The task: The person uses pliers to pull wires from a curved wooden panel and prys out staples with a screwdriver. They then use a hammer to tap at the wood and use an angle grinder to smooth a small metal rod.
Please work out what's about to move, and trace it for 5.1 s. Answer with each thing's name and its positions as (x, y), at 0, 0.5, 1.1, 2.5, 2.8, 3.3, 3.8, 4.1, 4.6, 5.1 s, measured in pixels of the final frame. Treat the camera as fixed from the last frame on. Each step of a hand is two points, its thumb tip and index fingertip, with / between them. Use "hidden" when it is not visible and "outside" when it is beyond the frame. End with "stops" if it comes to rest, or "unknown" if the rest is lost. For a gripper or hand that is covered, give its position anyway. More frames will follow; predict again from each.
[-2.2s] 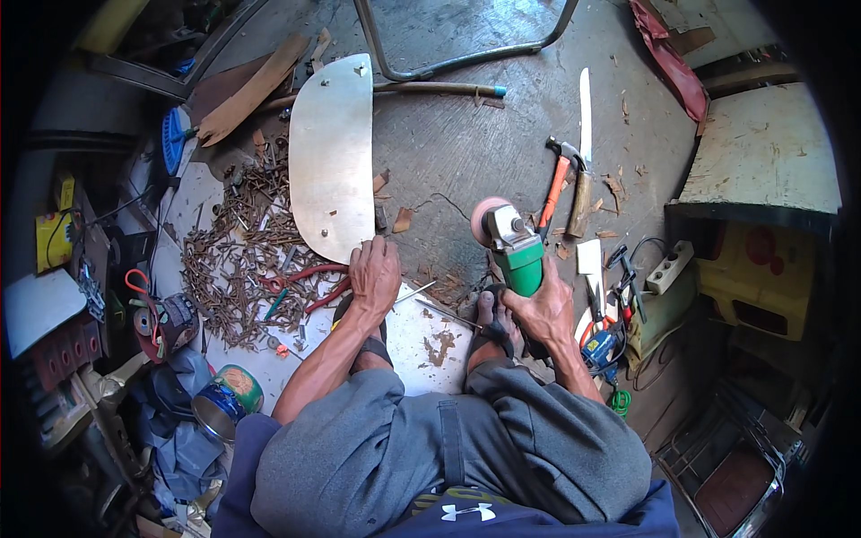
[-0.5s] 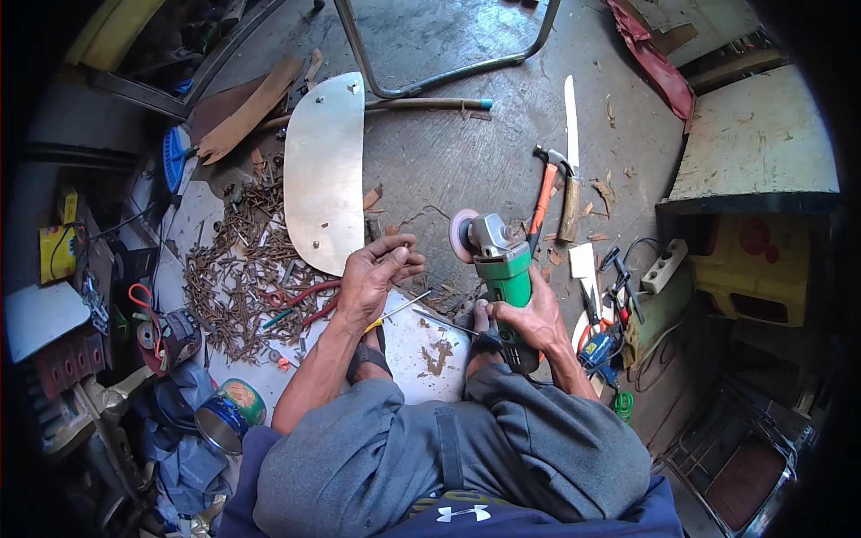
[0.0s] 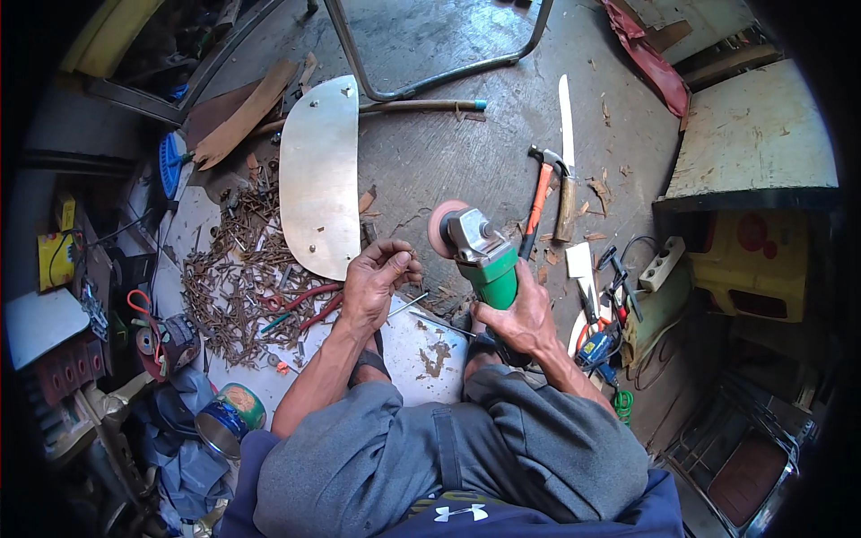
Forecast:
green angle grinder: (486, 265) (477, 269) (479, 269) (479, 269) (479, 269) (475, 271) stops

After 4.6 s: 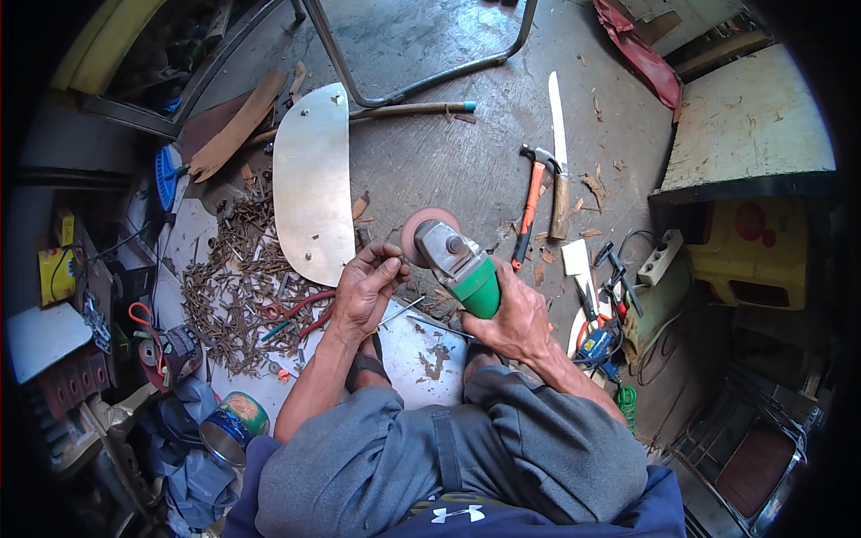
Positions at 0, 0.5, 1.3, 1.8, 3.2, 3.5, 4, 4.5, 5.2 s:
green angle grinder: (467, 274) (464, 277) (469, 273) (465, 276) (555, 260) (560, 266) (578, 265) (560, 257) (609, 197)
left hand: (395, 262)/(394, 251) (396, 263)/(386, 248) (392, 260)/(390, 252) (394, 262)/(393, 254) (512, 368)/(536, 336) (512, 356)/(540, 337) (534, 348)/(538, 311) (525, 323)/(518, 314) (433, 233)/(432, 221)
right hand: (475, 310)/(488, 260) (472, 311)/(485, 262) (475, 310)/(490, 257) (473, 310)/(484, 263) (557, 257)/(535, 257) (568, 260)/(542, 258) (589, 265)/(560, 255) (562, 264)/(551, 247) (604, 197)/(605, 202)

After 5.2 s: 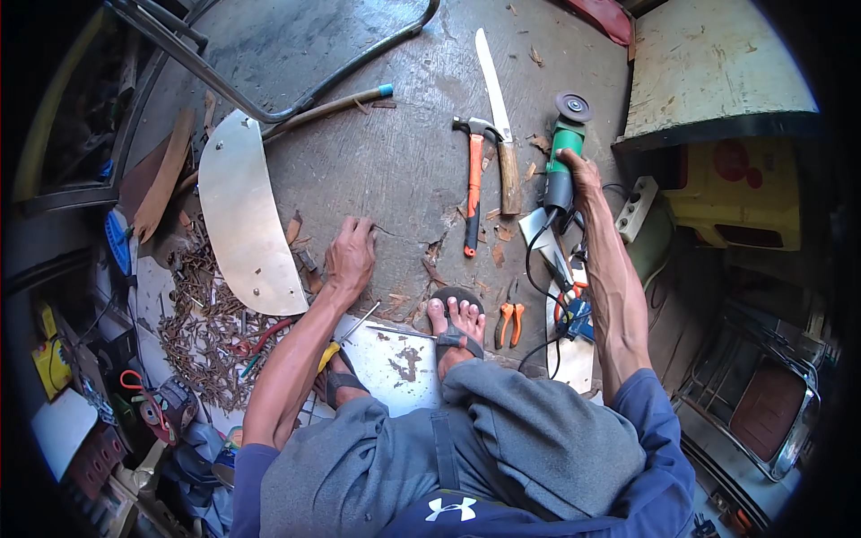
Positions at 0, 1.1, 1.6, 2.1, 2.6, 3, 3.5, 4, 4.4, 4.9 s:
curved wooden panel: (243, 215) (243, 215) (243, 215) (243, 215) (243, 215) (243, 215) (243, 215) (243, 215) (243, 215) (262, 213)
yellow-handled screwdriver: (339, 343) (339, 343) (335, 347) (412, 290) (493, 231) (449, 251) (374, 298) (376, 300) (354, 317) (346, 307)
black-handled screwdriver: (414, 334) (424, 308) (385, 262) stops
small metal screw: hidden hidden hidden hidden hidden (415, 260) (305, 256) (302, 261) (295, 293) hidden
left hand: (375, 235)/(372, 223) (326, 305)/(327, 299) (267, 309)/(270, 303) (327, 288)/(330, 286) (376, 245)/(372, 236) (408, 270)/(403, 250) (301, 261)/(310, 257) (298, 264)/(306, 261) (296, 297)/(310, 294) (298, 300)/(299, 300)
right hand: (559, 154)/(562, 159) (441, 318)/(438, 305) (330, 364)/(329, 344) (419, 297)/(419, 273) (485, 231)/(491, 222) (424, 257)/(423, 255) (400, 318)/(388, 275) (407, 323)/(390, 289) (378, 329)/(366, 300) (370, 316)/(359, 291)

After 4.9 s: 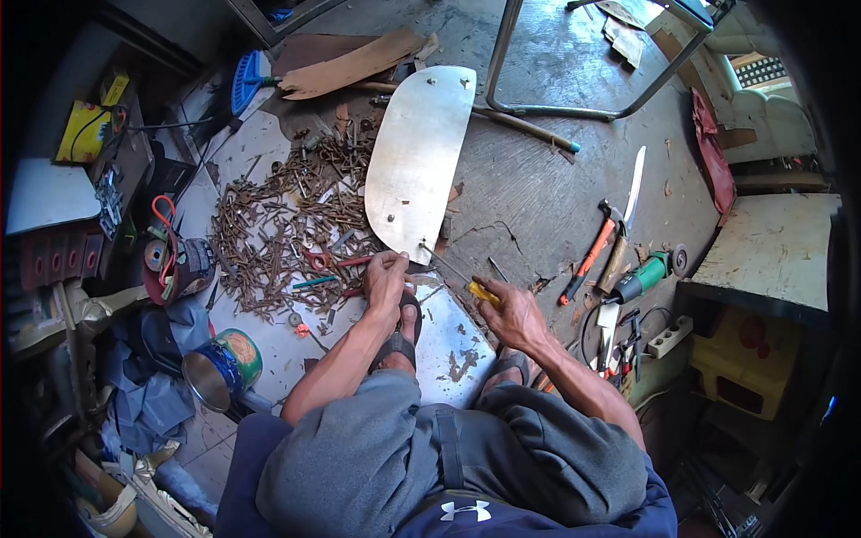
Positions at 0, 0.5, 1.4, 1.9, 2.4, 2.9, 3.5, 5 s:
yellow-handled screwdriver: (470, 284) (469, 281) (456, 275) (452, 280) stops
left hand: (405, 254)/(398, 255) (414, 248)/(399, 235) (394, 250)/(387, 239) stops
right hand: (482, 304)/(478, 279) (485, 302)/(479, 277) (468, 293)/(476, 283) (469, 292)/(471, 288) (467, 306)/(477, 285) (468, 295)/(474, 278) (464, 297)/(464, 279) (463, 307)/(463, 288)

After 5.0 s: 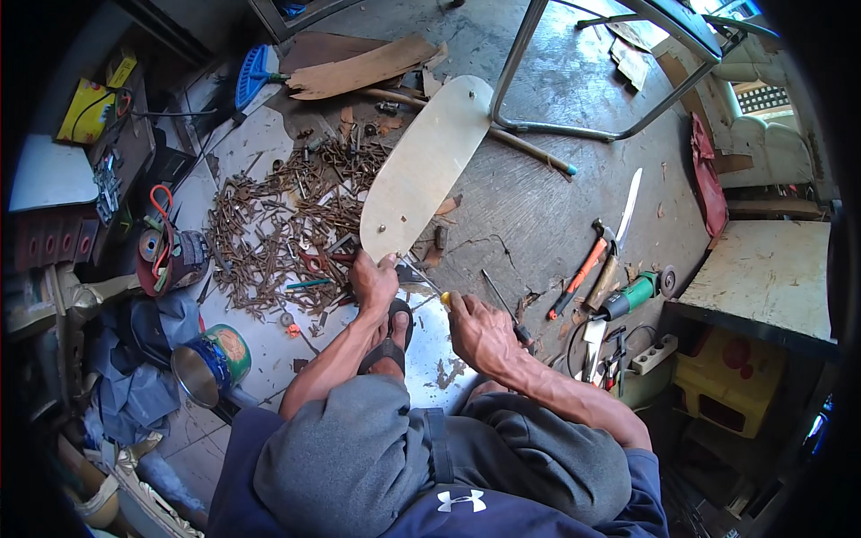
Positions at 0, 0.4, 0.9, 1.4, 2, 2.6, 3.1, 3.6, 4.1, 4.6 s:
right hand: (454, 318)/(455, 299) (459, 316)/(457, 295) (466, 319)/(461, 288) (462, 309)/(474, 298) (464, 310)/(468, 293) (458, 312)/(460, 293) (449, 306)/(464, 302) (464, 311)/(468, 292) (453, 307)/(463, 308) (454, 310)/(472, 303)

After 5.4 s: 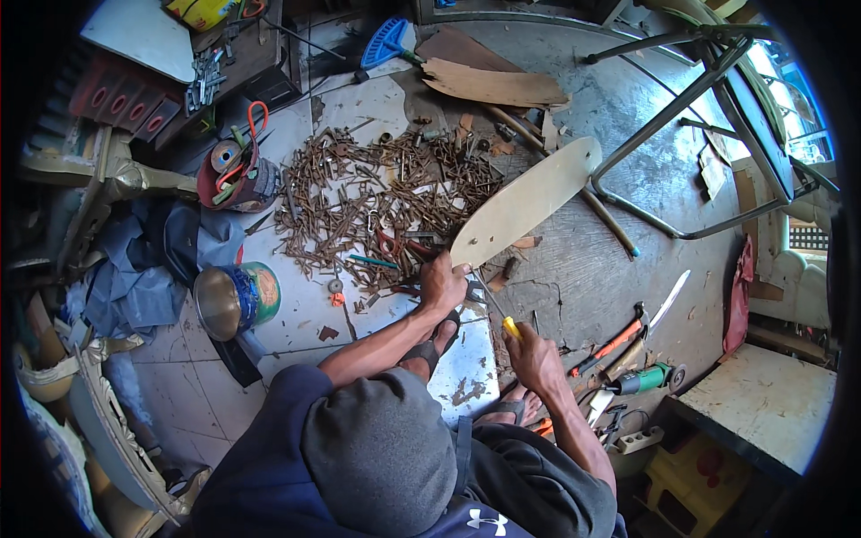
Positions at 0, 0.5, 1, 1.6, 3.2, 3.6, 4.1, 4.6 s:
curved wooden panel: (526, 202) (520, 199) (519, 202) (519, 201) (547, 240) (521, 198) (530, 194) (529, 197)
yellow-handled screwdriver: (506, 319) (503, 312) (499, 313) (497, 318) (508, 343) stops
orange-handled claw hammer: (612, 343) (612, 343) (612, 343) (612, 343) (612, 343) (622, 337) (596, 316) (579, 314)
left hand: (464, 267)/(456, 261) (458, 265)/(450, 257) (455, 264)/(449, 255) (453, 264)/(449, 255) (485, 300)/(485, 284) (536, 284)/(536, 273) (559, 263)/(553, 259) (560, 263)/(554, 262)
right hand: (509, 336)/(516, 329) (511, 332)/(519, 319) (507, 341)/(517, 325) (508, 339)/(517, 325) (564, 304)/(566, 280) (602, 332)/(622, 332) (587, 326)/(589, 323) (572, 318)/(574, 321)

